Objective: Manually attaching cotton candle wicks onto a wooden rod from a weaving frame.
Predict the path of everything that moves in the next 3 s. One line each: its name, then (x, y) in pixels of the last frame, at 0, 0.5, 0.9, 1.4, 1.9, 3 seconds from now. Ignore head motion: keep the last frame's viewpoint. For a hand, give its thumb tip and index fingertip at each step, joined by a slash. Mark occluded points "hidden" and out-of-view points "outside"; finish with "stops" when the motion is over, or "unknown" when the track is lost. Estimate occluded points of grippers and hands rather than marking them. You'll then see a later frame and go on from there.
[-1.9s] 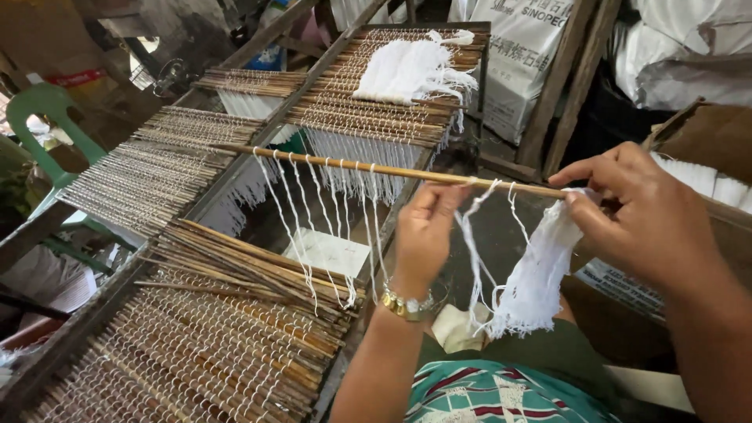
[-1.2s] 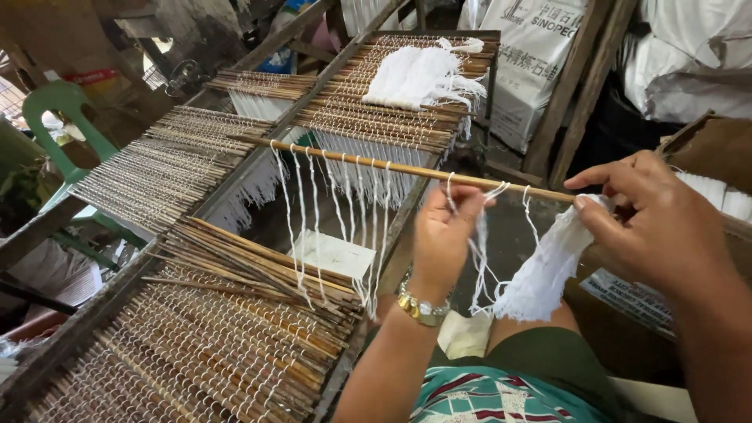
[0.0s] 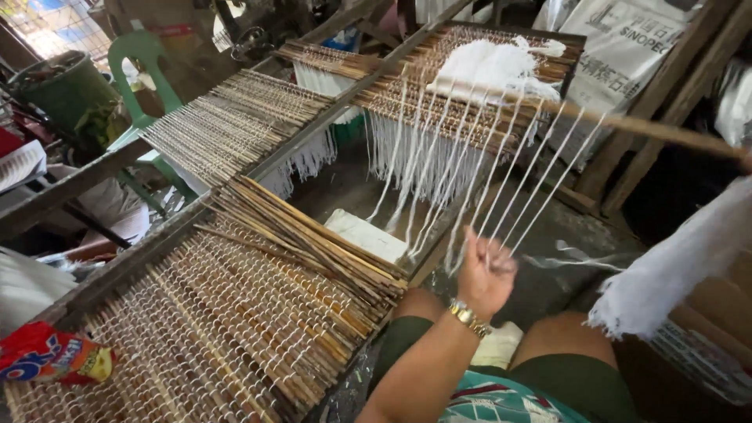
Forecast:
wooden rod strung with wicks: (521, 140) (553, 126) (488, 134) (476, 131) (458, 132) (454, 144)
bundle of white cotton wicks: (643, 261) (685, 232) (629, 294) (630, 268) (628, 278) (605, 275)
left hand: (468, 229)/(483, 254) (666, 199)/(677, 189) (683, 241)/(664, 210) (657, 235)/(636, 222) (642, 224)/(637, 225) (599, 217)/(619, 221)

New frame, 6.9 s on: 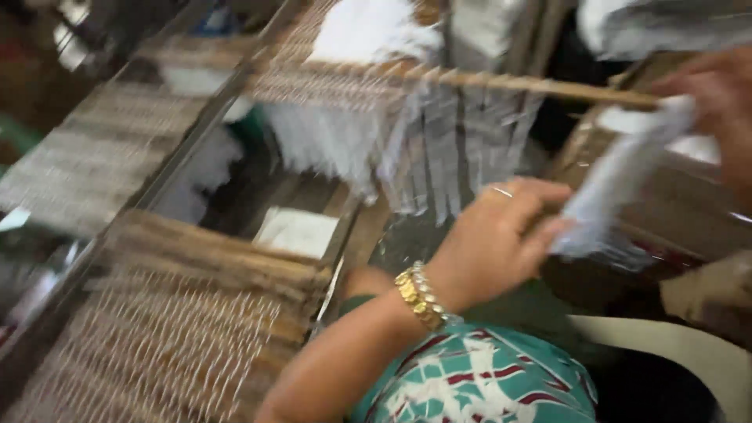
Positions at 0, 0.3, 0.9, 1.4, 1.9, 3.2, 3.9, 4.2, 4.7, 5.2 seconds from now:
wooden rod strung with wicks: (464, 78) (418, 105) (424, 118) (326, 133) (298, 128) (304, 132) (163, 154) (169, 148) (215, 140) (212, 127)
bundle of white cotton wicks: (617, 182) (544, 190) (539, 207) (496, 219) (490, 215) (484, 225) (577, 291) (599, 308) (530, 311) (530, 311)
left hand: (567, 227)/(564, 197) (558, 165)/(554, 153) (441, 147)/(440, 155) (442, 161)/(452, 155) (472, 169)/(475, 170) (466, 182)/(465, 169) (271, 149)/(290, 142) (287, 155)/(307, 147) (391, 157)/(406, 145) (429, 168)/(435, 155)
right hand: (695, 80)/(659, 95) (594, 124)/(565, 124) (519, 144)/(513, 131) (524, 158)/(507, 146) (514, 161)/(507, 154) (512, 171)/(493, 148) unknown

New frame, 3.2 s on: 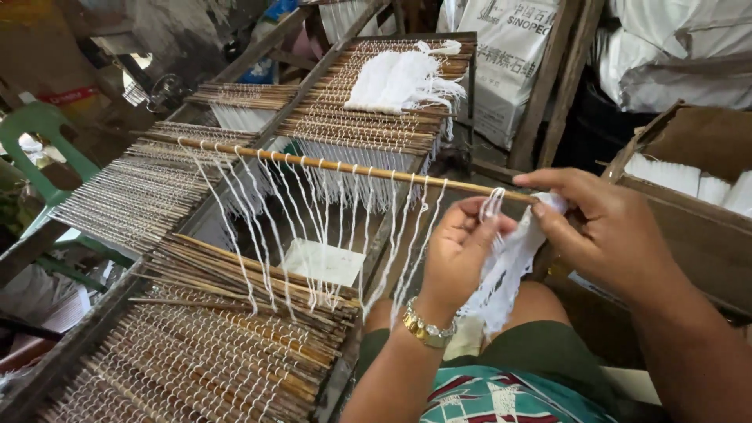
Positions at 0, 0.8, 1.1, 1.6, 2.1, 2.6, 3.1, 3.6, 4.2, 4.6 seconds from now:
wooden rod strung with wicks: (347, 168) (230, 182) (236, 178) (274, 172) (272, 161) (281, 169) (284, 174) (295, 170) (280, 170) (274, 84)
bundle of white cotton wicks: (511, 261) (607, 338) (633, 358) (558, 357) stops
left hand: (494, 219)/(493, 207) (319, 182)/(335, 176) (334, 187)/(350, 181) (426, 193)/(440, 182) (461, 204)/(466, 192) (481, 212)/(468, 193) (453, 197)/(464, 194) (422, 195)/(433, 189) (388, 194)/(405, 210) (409, 288)/(428, 301)

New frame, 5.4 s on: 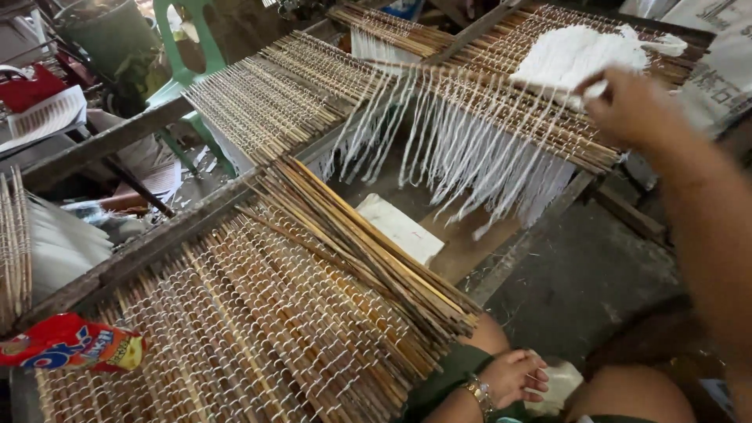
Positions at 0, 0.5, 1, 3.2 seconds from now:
wooden rod strung with wicks: (482, 80) (505, 128) (508, 133) hidden
left hand: (543, 355)/(545, 366) (536, 354)/(544, 361) (536, 363)/(544, 373) outside/(583, 421)
right hand: (589, 101)/(582, 101) (568, 171)/(563, 165) (572, 170)/(577, 170) unknown

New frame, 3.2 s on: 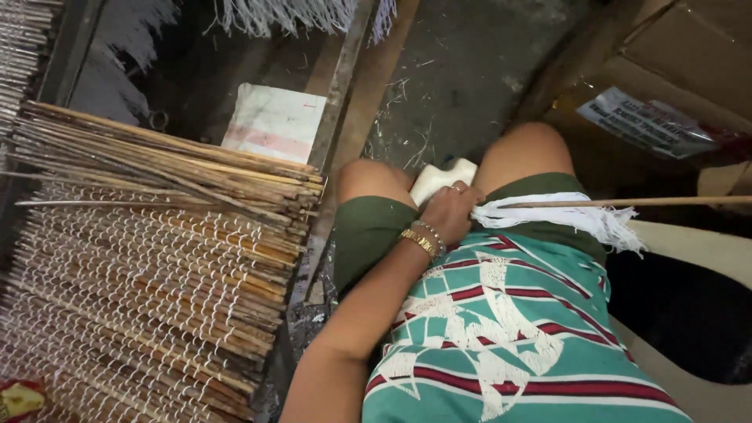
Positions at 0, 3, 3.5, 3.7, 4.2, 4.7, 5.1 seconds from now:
bundle of white cotton wicks: (555, 214) (557, 206) (492, 76) (438, 60) (598, 197) (536, 171) (545, 191)
thin pointed wooden rod: hidden hidden hidden hidden (520, 80) (479, 93) (487, 90)
left hand: (470, 220)/(479, 201) (483, 193)/(486, 200) (499, 92)/(484, 86) (408, 40)/(408, 24) (392, 71)/(408, 31) (486, 110)/(500, 77) (519, 133)/(512, 120)

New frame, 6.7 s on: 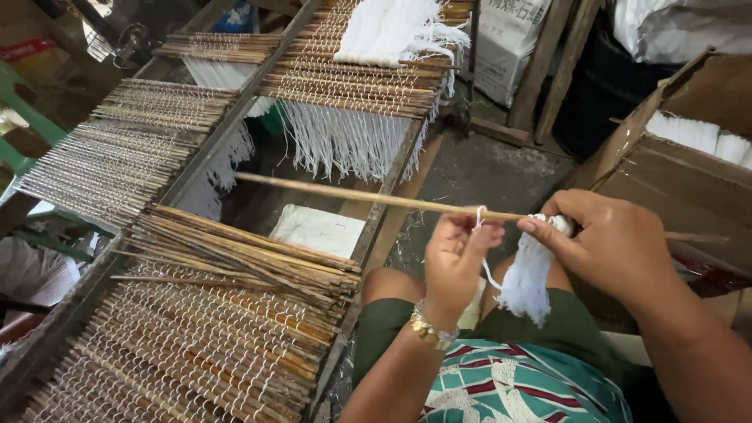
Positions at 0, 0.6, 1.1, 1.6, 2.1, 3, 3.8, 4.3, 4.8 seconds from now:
bundle of white cotton wicks: (529, 268) (532, 265) (545, 267) (532, 261) (520, 259) (524, 251) (577, 222) (593, 210) (615, 193)
thin pointed wooden rod: (479, 213) (477, 210) (497, 212) (493, 214) (492, 211) (494, 203) (549, 183) (578, 159) (611, 131)
left hand: (479, 220)/(485, 212) (503, 232)/(520, 244) (459, 215)/(471, 218) (462, 221)/(474, 215) (500, 226)/(505, 228) (439, 206)/(459, 221) (354, 185)/(357, 189) (377, 222)/(397, 238) (554, 196)/(566, 207)
right hand: (526, 224)/(550, 228) (531, 220)/(543, 231) (533, 222)/(571, 241) (528, 222)/(574, 239) (535, 218)/(532, 217) (543, 212)/(534, 205) (592, 180)/(590, 179) unknown

